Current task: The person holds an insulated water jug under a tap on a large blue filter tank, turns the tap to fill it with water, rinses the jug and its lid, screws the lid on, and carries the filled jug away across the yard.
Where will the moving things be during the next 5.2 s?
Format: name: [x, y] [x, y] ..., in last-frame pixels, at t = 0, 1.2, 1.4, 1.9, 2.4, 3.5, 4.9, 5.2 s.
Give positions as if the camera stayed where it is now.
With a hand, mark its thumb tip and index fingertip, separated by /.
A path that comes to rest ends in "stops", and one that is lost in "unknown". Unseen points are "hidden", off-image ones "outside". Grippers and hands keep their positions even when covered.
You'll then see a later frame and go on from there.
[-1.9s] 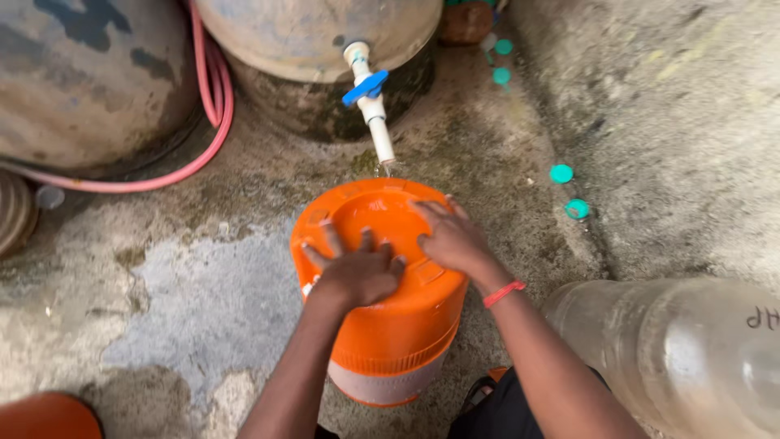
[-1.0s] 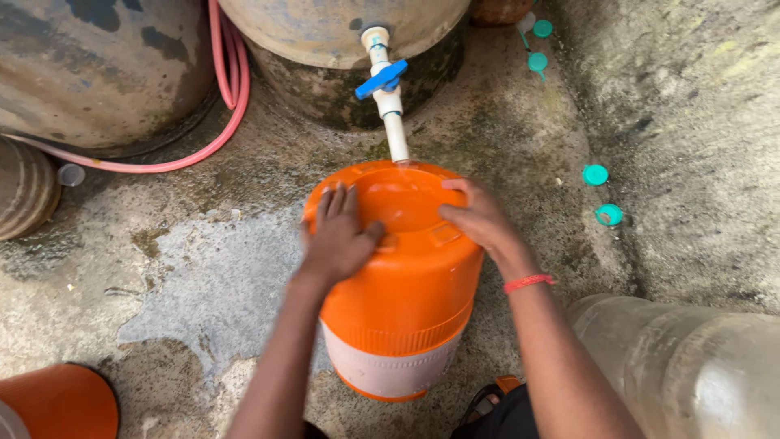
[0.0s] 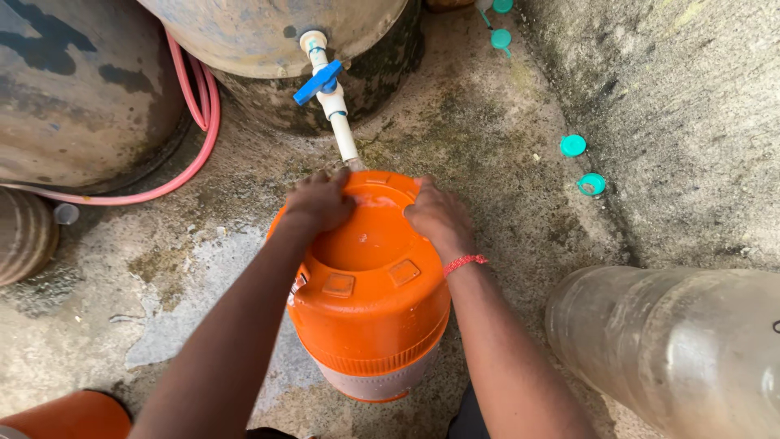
orange and pale pink insulated water jug: [366, 290] [338, 287] [358, 295] [373, 286] [382, 274] [361, 270] [349, 258] [344, 256]
left hand: [352, 202]/[343, 170] [335, 217]/[312, 215] [323, 224]/[310, 230] [280, 240]/[293, 248] [289, 241]/[323, 232] [446, 227]/[429, 198] [376, 296]/[339, 217] [373, 292]/[337, 216]
right hand: [408, 210]/[421, 179] [378, 231]/[416, 194] [399, 208]/[414, 195] [342, 210]/[367, 216] [377, 183]/[389, 165] [473, 230]/[478, 250] [409, 174]/[394, 180] [376, 155]/[373, 152]

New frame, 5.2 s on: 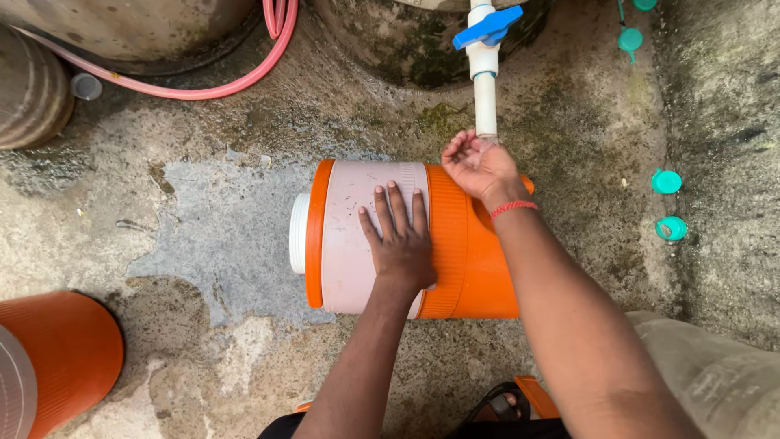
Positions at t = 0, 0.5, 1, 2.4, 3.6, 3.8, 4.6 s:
left hand: [428, 283]/[412, 191] [430, 281]/[414, 187] [439, 272]/[415, 184] [531, 258]/[510, 255] [410, 170]/[429, 173] [410, 172]/[431, 174] [414, 174]/[457, 168]
right hand: [467, 134]/[467, 130] [481, 132]/[481, 134] [504, 193]/[505, 171] [602, 171]/[542, 146] [490, 115]/[486, 119] [492, 118]/[489, 123] [429, 239]/[423, 193]

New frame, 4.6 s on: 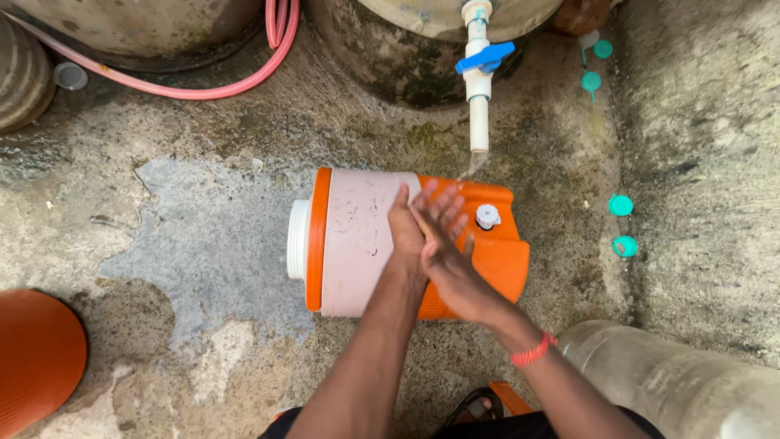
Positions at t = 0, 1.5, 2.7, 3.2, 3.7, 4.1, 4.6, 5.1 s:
orange and pale pink insulated water jug: [412, 245] [375, 272] [365, 275] [350, 270] [359, 276] [357, 276] [370, 290] [372, 289]
left hand: [404, 187]/[442, 184] [418, 239]/[418, 212] [444, 295]/[397, 215] [410, 252]/[353, 191] [425, 267]/[372, 217] [418, 256]/[358, 204] [443, 282]/[397, 239] [446, 283]/[405, 244]
right hand: [423, 244]/[414, 204] [424, 250]/[437, 256] [431, 204]/[437, 193] [431, 215]/[439, 230] [441, 203]/[434, 226] [461, 199]/[449, 225] [446, 193]/[441, 207] [441, 202]/[439, 216]

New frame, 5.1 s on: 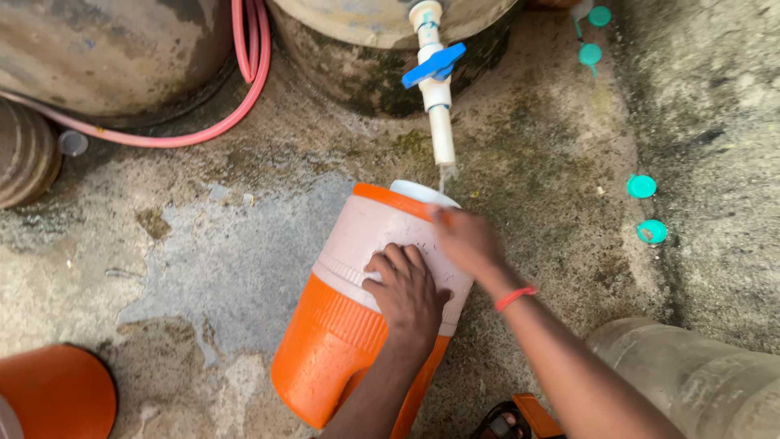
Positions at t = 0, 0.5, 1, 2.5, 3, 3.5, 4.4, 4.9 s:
orange and pale pink insulated water jug: [373, 311] [380, 305] [387, 296] [405, 316] [385, 309] [354, 295] [377, 323] [363, 301]
left hand: [448, 297]/[400, 262] [443, 303]/[396, 265] [450, 307]/[411, 264] [448, 268]/[390, 240] [400, 258]/[377, 241] [386, 229]/[339, 211] [458, 280]/[420, 207] [417, 239]/[375, 235]
right hand: [434, 211]/[438, 225] [416, 218]/[421, 215] [395, 221]/[397, 207] [448, 206]/[443, 205] [425, 221]/[438, 228] [406, 227]/[428, 204] [437, 236]/[456, 230] [476, 233]/[456, 253]

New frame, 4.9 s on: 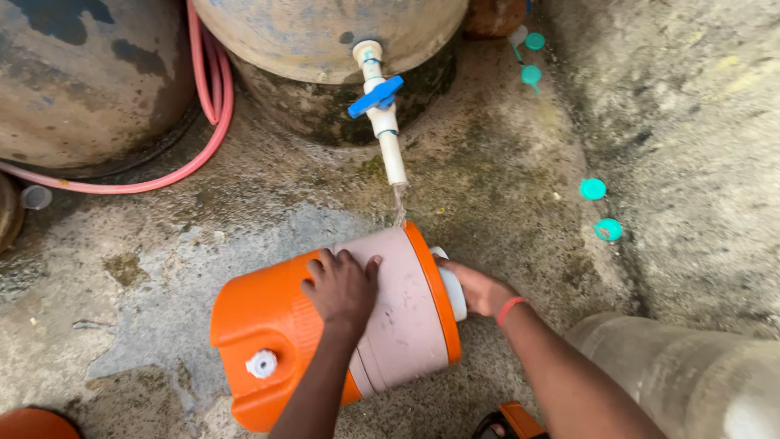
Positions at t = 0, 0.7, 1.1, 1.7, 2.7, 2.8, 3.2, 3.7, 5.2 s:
orange and pale pink insulated water jug: [338, 329] [438, 365] [427, 348] [431, 341] [420, 344] [415, 343] [399, 337] [385, 337] [377, 330]
left hand: [383, 261]/[344, 262] [372, 206]/[364, 213] [406, 214]/[414, 232] [372, 232]/[370, 239] [391, 226]/[357, 231] [398, 227]/[370, 223] [393, 189]/[386, 220] [406, 184]/[385, 215] [393, 329]/[350, 298]
right hand: [443, 250]/[427, 271] [403, 265]/[429, 267] [378, 300]/[405, 293] [389, 250]/[420, 194] [417, 236]/[450, 195] [412, 232]/[446, 206] [399, 230]/[430, 235] [398, 239]/[406, 240] [421, 179]/[411, 185]

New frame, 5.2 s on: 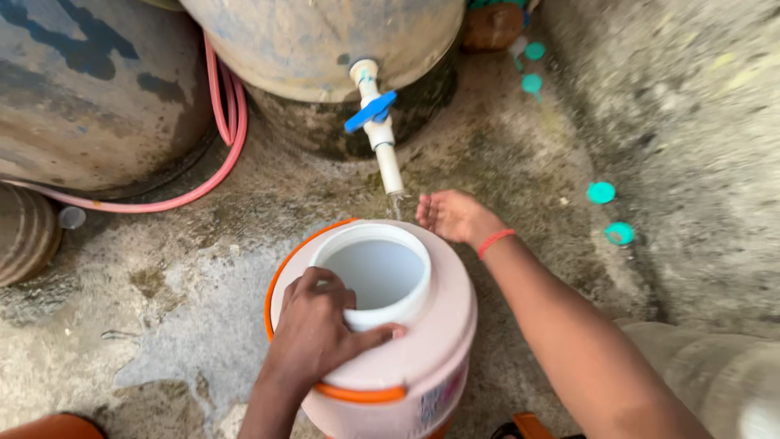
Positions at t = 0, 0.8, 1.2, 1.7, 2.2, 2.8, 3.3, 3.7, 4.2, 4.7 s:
orange and pale pink insulated water jug: [380, 335] [361, 335] [379, 344] [367, 343] [357, 348] [363, 331] [404, 328] [351, 359] [372, 385] [375, 371]
left hand: [395, 334]/[354, 305] [378, 313]/[342, 298] [396, 333]/[378, 318] [385, 297]/[361, 290] [359, 343]/[341, 326] [361, 254]/[351, 263] [432, 292]/[429, 293] [403, 321]/[398, 321] [390, 308]/[389, 316] [381, 276]/[379, 285]
right hand: [426, 189]/[417, 195] [445, 194]/[435, 200] [415, 217]/[399, 218] [455, 229]/[447, 237] [397, 196]/[396, 198] [437, 244]/[419, 235] [423, 219]/[420, 213] [424, 201]/[415, 206] [398, 187]/[399, 186] [418, 188]/[419, 191]

